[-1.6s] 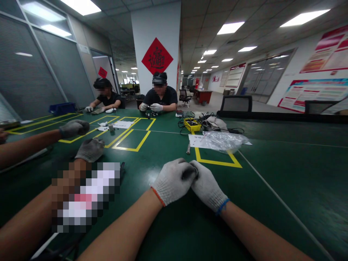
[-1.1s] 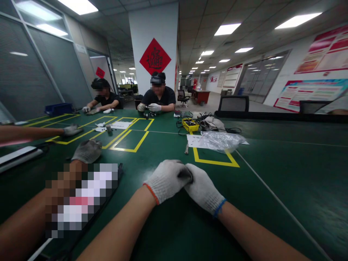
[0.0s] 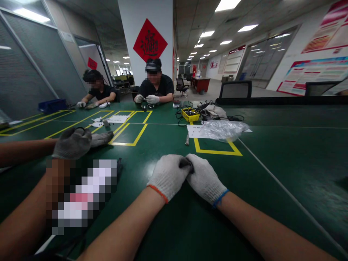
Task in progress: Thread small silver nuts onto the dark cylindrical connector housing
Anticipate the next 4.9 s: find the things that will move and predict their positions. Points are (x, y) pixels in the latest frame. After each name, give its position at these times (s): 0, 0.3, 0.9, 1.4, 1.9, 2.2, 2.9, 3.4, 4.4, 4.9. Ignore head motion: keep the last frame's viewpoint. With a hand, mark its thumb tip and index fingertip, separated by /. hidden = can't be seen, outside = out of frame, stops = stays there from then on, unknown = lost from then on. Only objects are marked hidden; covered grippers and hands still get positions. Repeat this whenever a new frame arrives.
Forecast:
dark cylindrical connector housing: (190, 165) (191, 164) (191, 165) (192, 163) (195, 161) (196, 161) (198, 161) (197, 159) stops
left hand: (189, 166)/(188, 167) (188, 162)/(187, 166) (188, 164)/(188, 169) (189, 163)/(189, 165) (182, 155)/(184, 156) (183, 156)/(184, 158) (151, 145)/(138, 142) (151, 143)/(139, 141) (178, 161)/(186, 152) (184, 160)/(188, 157)
right hand: (186, 171)/(184, 168) (186, 166)/(185, 166) (186, 169)/(185, 168) (188, 166)/(187, 166) (185, 161)/(184, 158) (185, 160)/(183, 158) (185, 160)/(187, 161) (185, 158)/(186, 159) (187, 156)/(188, 157) (186, 159)/(186, 159)

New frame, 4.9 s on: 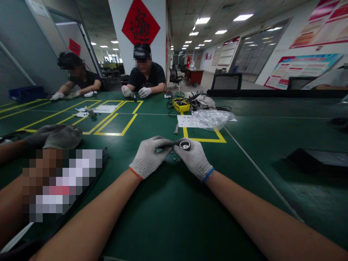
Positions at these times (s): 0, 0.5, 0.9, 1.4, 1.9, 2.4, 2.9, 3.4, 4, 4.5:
dark cylindrical connector housing: (185, 145) (186, 146) (182, 151) (178, 156) (178, 154) (182, 152) (195, 143) (186, 146) (183, 152) (183, 152)
left hand: (171, 147)/(175, 145) (170, 147)/(172, 146) (175, 150)/(175, 150) (175, 157)/(177, 159) (175, 156)/(176, 158) (168, 140)/(172, 140) (174, 159)/(174, 157) (170, 142)/(170, 141) (181, 150)/(181, 150) (181, 151)/(181, 152)
right hand: (173, 147)/(173, 147) (171, 147)/(173, 148) (171, 154)/(173, 154) (170, 159)/(172, 160) (172, 159)/(173, 159) (171, 152)/(172, 152) (185, 145)/(185, 144) (177, 149)/(178, 146) (174, 154)/(173, 151) (174, 154)/(173, 151)

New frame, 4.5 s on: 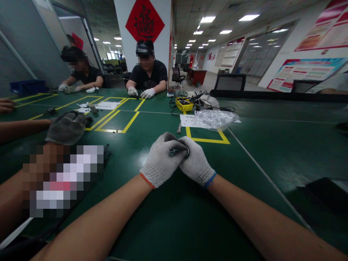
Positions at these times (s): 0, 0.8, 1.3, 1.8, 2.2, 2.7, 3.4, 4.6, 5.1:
dark cylindrical connector housing: (186, 152) (189, 143) (194, 141) (195, 140) (192, 141) (193, 142) (194, 142) (189, 145) (186, 147)
left hand: (184, 150)/(184, 151) (138, 131)/(124, 129) (147, 131)/(144, 131) (169, 148)/(175, 141) (167, 149)/(167, 146) (140, 130)/(125, 128) (163, 145)/(160, 138) (167, 150)/(166, 150) (169, 145)/(169, 141)
right hand: (176, 153)/(176, 150) (182, 146)/(183, 145) (185, 142)/(187, 141) (185, 141)/(187, 141) (185, 144)/(186, 142) (184, 144)/(185, 143) (183, 144)/(184, 143) (175, 145)/(178, 145) (176, 147)/(176, 139)

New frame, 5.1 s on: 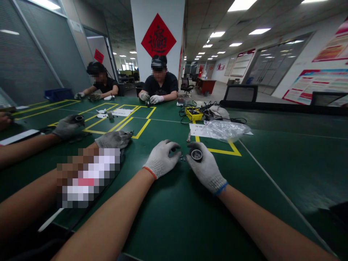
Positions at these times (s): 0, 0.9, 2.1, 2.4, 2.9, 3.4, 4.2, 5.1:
dark cylindrical connector housing: (196, 155) (165, 138) (158, 142) (160, 138) (164, 121) (163, 105) hidden hidden
dark cylindrical connector housing: hidden (126, 136) (126, 136) (126, 136) (126, 136) (143, 139) (181, 144) (190, 146)
left hand: (180, 153)/(179, 149) (169, 141)/(167, 135) (166, 159)/(159, 146) (168, 153)/(160, 142) (166, 132)/(157, 128) (134, 138)/(132, 136) (178, 146)/(176, 137) (188, 149)/(189, 143)
right hand: (187, 155)/(187, 147) (191, 150)/(195, 137) (196, 147)/(200, 142) (196, 148)/(198, 145) (194, 149)/(193, 149) (192, 149)/(190, 150) (194, 149)/(193, 146) (192, 150)/(191, 141)

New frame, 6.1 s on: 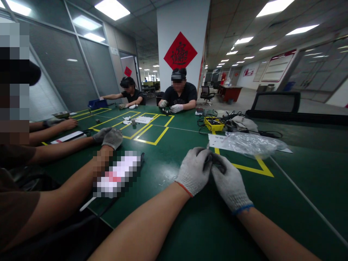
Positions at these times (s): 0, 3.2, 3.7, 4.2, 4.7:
dark cylindrical connector housing: (212, 157) hidden (214, 160) (209, 160) (206, 163)
left hand: (210, 160)/(212, 154) (204, 154)/(215, 144) (193, 168)/(192, 166) (193, 159)/(194, 159) (202, 162)/(203, 164)
right hand: (211, 164)/(208, 155) (209, 160)/(210, 154) (206, 162)/(207, 153) (203, 164)/(203, 156) (202, 168)/(198, 157)

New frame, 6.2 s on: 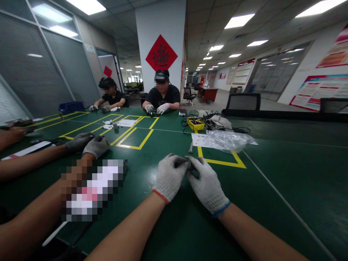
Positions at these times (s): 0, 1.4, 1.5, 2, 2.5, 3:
dark cylindrical connector housing: (189, 163) (193, 166) (193, 166) (198, 165) (198, 169) (198, 172)
left hand: (186, 163)/(189, 165) (187, 167)/(188, 168) (186, 165)/(187, 166) (186, 164)/(188, 162) (193, 169)/(196, 167) (195, 171)/(197, 173)
right hand: (190, 170)/(184, 158) (190, 171)/(184, 160) (189, 170)/(185, 161) (193, 166)/(192, 165) (190, 172)/(191, 171) (190, 174)/(189, 174)

